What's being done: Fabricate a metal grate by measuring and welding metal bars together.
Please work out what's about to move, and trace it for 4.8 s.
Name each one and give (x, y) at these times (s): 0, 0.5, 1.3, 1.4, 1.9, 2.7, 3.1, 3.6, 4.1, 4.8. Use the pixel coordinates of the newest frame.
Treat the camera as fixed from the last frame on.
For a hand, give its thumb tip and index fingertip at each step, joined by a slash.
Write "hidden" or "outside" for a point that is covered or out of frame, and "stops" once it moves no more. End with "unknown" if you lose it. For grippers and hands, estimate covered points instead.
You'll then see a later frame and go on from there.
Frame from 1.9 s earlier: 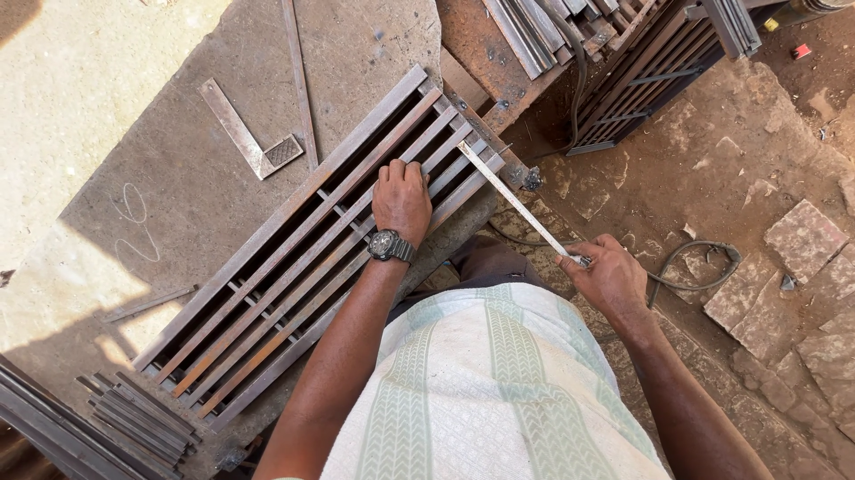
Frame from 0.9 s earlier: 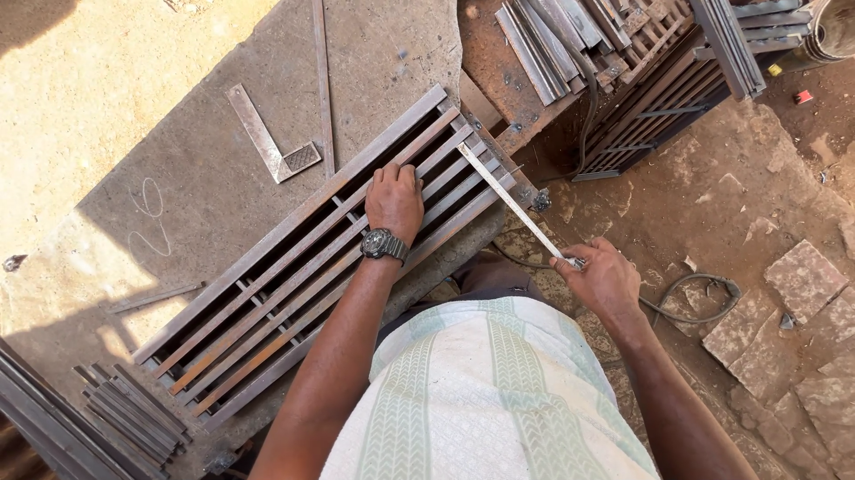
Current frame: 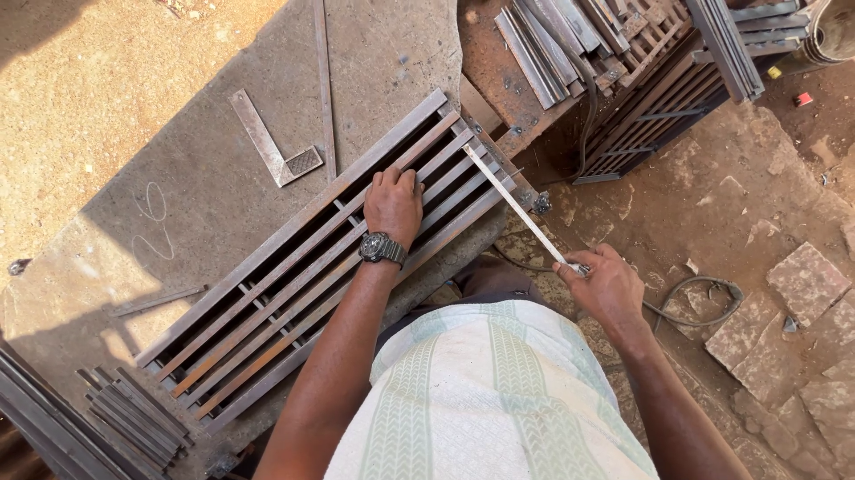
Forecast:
white and green tape measure: (578, 269) (564, 250) (561, 249) (560, 249) (560, 250) (544, 235) (543, 235) (565, 225) (473, 74) (490, 217)
left hand: (418, 184)/(411, 176) (408, 169)/(403, 158) (403, 166)/(399, 162) (403, 166)/(399, 162) (402, 168)/(399, 164) (400, 172)/(397, 169) (397, 173)/(395, 170) (403, 175)/(400, 173) (408, 182)/(406, 178) (410, 178)/(405, 172)
right hand: (555, 272)/(567, 265) (540, 254)/(552, 249) (538, 253)/(549, 248) (538, 252)/(549, 248) (539, 254)/(550, 249) (524, 239)/(533, 235) (523, 240)/(533, 236) (548, 215)/(554, 198) (464, 63)/(472, 47) (483, 229)/(482, 203)

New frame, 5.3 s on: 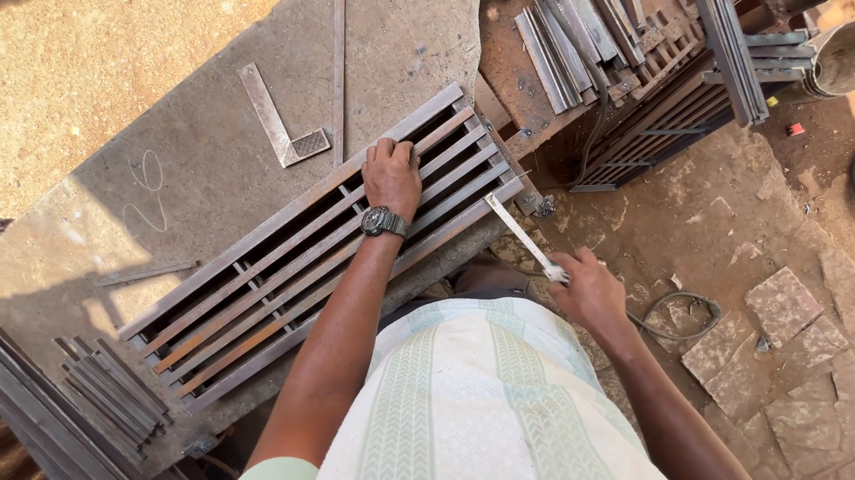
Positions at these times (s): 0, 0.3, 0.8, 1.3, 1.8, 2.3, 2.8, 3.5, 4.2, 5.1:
white and green tape measure: (558, 275) (584, 288) (585, 278) (583, 279) (578, 269) (573, 266) (575, 269) (557, 253) (558, 249) (545, 240)
left hand: (414, 157)/(409, 147) (446, 182)/(437, 163) (465, 201)/(455, 195) (465, 202)/(454, 194) (453, 192)/(448, 179) (448, 189)/(445, 178) (445, 188)/(439, 173) (429, 180)/(423, 169) (426, 183)/(424, 179) (429, 184)/(426, 180)
right hand: (554, 287)/(552, 257) (577, 299)/(574, 275) (578, 289)/(577, 268) (576, 290)/(574, 272) (572, 280)/(571, 261) (565, 276)/(564, 259) (569, 278)/(566, 257) (551, 263)/(548, 247) (552, 258)/(547, 242) (540, 251)/(537, 236)

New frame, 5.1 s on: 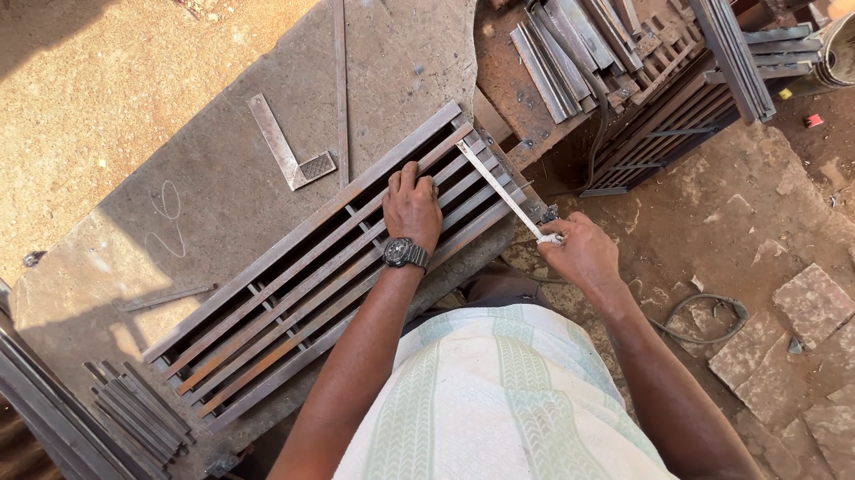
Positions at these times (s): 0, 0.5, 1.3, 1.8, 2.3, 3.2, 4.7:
white and green tape measure: (552, 239) (555, 241) (535, 221) (525, 91) (454, 51) stops
blue and black welding electrode holder: hidden hidden outside outside outside (683, 123) (633, 230)
left hand: (432, 189)/(430, 185) (432, 189)/(429, 184) (429, 189)/(426, 185) (427, 195)/(425, 191) (439, 194)/(435, 186) (429, 185)/(431, 182) (466, 223)/(444, 197)
right hand: (546, 249)/(543, 235) (548, 249)/(545, 235) (529, 229)/(527, 219) (511, 86)/(522, 60) (456, 14)/outside (697, 166)/(719, 119) (654, 273)/(653, 232)

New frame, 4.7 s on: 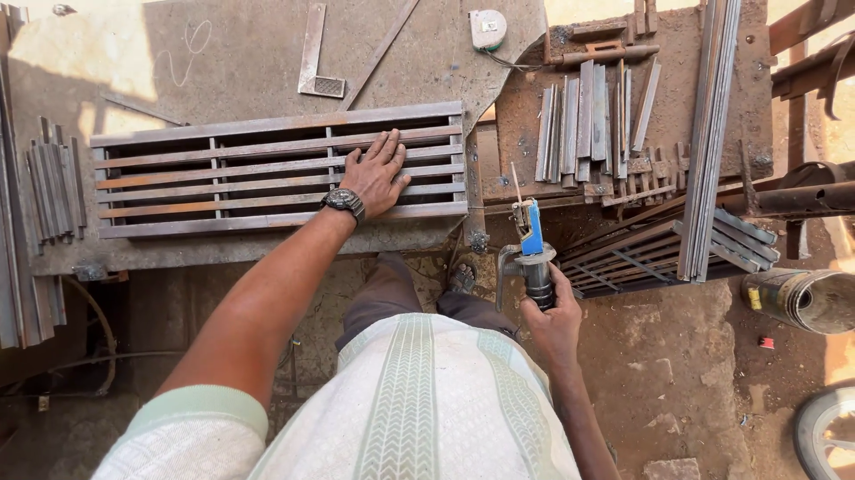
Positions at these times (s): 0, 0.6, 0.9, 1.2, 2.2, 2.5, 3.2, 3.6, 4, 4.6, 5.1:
blue and black welding electrode holder: (533, 253) (528, 209) (523, 199) (513, 196) (510, 196) (511, 196) (518, 202) stops
right hand: (527, 296)/(547, 264) (523, 238)/(530, 212) (490, 225)/(514, 209) (478, 223)/(511, 198) (476, 226)/(508, 200) (476, 223)/(508, 200) (483, 233)/(518, 204) (479, 238)/(515, 208) (480, 238)/(515, 209) (480, 238)/(518, 205) (486, 234)/(515, 209)

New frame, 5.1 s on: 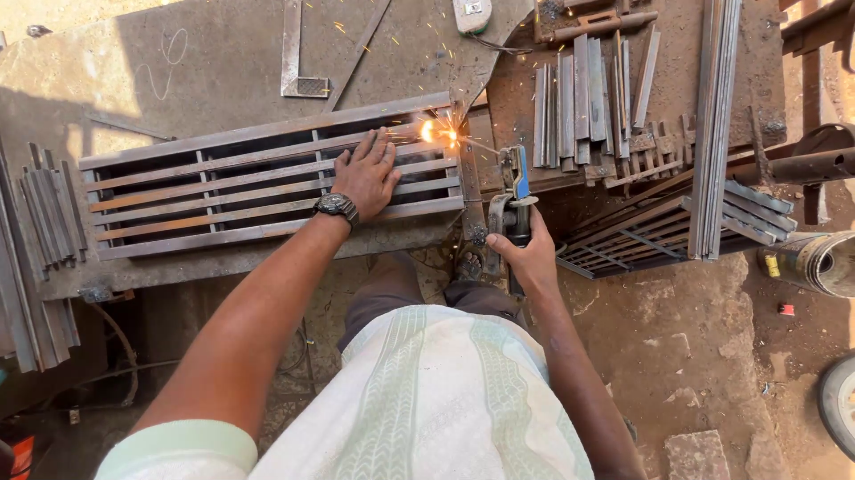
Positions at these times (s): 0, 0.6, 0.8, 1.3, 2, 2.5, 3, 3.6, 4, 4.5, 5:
blue and black welding electrode holder: (517, 203) (514, 222) (515, 221) (511, 220) (511, 220) (509, 219) (511, 216) (513, 232) (507, 232) stops
right hand: (487, 237)/(514, 207) (484, 259)/(518, 222) (484, 258)/(518, 223) (482, 257)/(512, 223) (481, 259)/(512, 221) (480, 259)/(511, 220) (482, 257)/(516, 218) (484, 274)/(518, 232) stops

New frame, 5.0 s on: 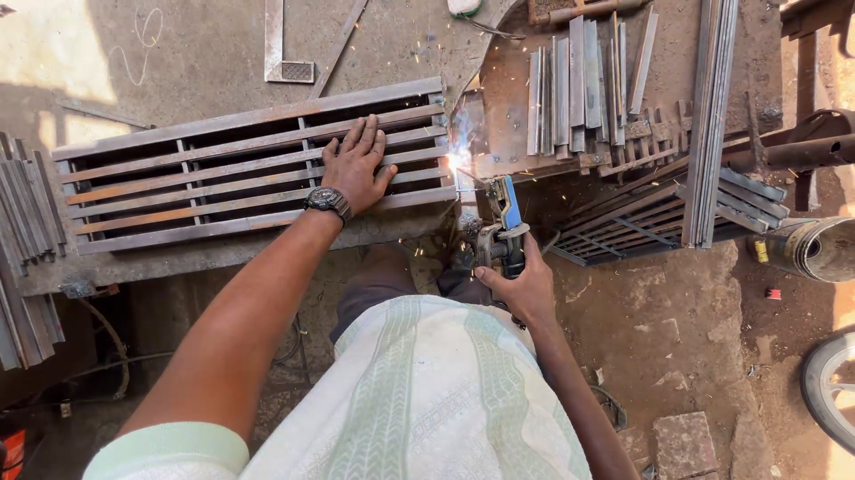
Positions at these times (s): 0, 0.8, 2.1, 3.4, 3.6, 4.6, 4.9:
white and green tape measure: (464, 7) (464, 7) (464, 7) (206, 461) (223, 411) (253, 343) (241, 340)
blue and black welding electrode holder: (508, 229) (508, 227) (626, 339) (221, 135) (249, 146) stops
left hand: (393, 170)/(381, 133) (392, 165)/(381, 128) (465, 19)/outside outside/(166, 466) (180, 434)/(181, 417) (191, 202)/(161, 171) (195, 195)/(178, 188)
right hand: (480, 271)/(515, 226) (477, 268)/(517, 226) (604, 339)/(618, 326) (230, 164)/(247, 129) (186, 348)/(170, 306) (196, 323)/(200, 313) (181, 320)/(188, 313)

